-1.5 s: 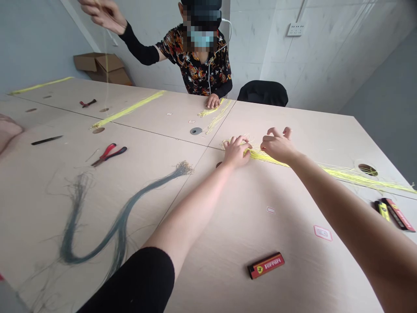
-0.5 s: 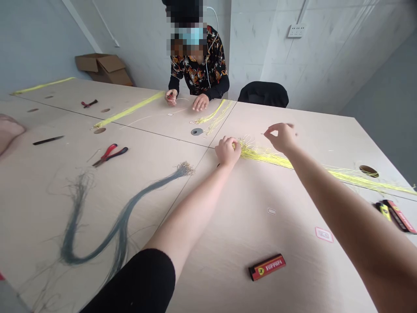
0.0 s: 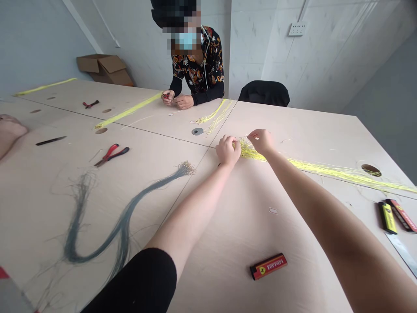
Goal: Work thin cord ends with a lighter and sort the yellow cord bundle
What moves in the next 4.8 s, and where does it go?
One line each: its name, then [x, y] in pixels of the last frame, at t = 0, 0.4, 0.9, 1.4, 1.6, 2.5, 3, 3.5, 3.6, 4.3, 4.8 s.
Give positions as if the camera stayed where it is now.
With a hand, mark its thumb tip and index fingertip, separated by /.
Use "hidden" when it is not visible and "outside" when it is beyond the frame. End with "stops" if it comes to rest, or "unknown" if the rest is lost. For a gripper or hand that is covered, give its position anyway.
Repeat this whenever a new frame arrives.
long yellow cord bundle: [306, 167] [308, 168] [311, 169] [309, 168] [310, 168] [309, 168] [311, 168] [311, 168] [310, 168] [285, 162] [307, 167]
left hand: [234, 142]/[237, 145] [235, 143]/[239, 145] [245, 150]/[251, 146] [251, 155]/[255, 159] [251, 156]/[255, 158] [250, 155]/[251, 159] [250, 155]/[252, 156] [250, 154]/[252, 152] [249, 154]/[252, 150] [240, 147]/[241, 153] [239, 146]/[239, 152]
right hand: [249, 137]/[247, 139] [243, 141]/[238, 142] [260, 148]/[256, 149] [262, 153]/[260, 155] [263, 151]/[260, 153] [257, 149]/[256, 154] [264, 146]/[260, 150] [263, 146]/[260, 150] [262, 145]/[259, 150] [265, 128]/[263, 130] [243, 139]/[241, 142]

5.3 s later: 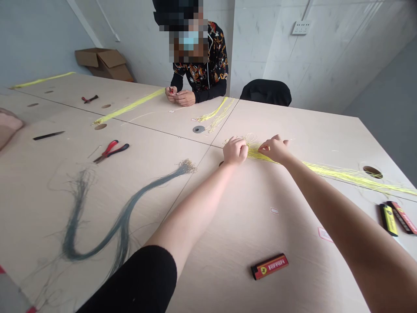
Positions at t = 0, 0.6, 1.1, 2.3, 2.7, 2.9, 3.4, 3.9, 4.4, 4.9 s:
left hand: [242, 146]/[241, 151] [243, 146]/[242, 152] [244, 147]/[242, 152] [234, 141]/[235, 147] [234, 142]/[236, 148] [234, 142]/[236, 148] [235, 142]/[236, 148] [235, 141]/[236, 148] [235, 141]/[236, 148] [237, 144]/[236, 150]
right hand: [260, 151]/[258, 153] [258, 148]/[255, 152] [261, 145]/[259, 151] [244, 147]/[245, 146] [251, 143]/[246, 144] [253, 146]/[247, 148] [251, 146]/[248, 150] [245, 143]/[241, 144] [259, 146]/[258, 148] [285, 190]/[279, 192]

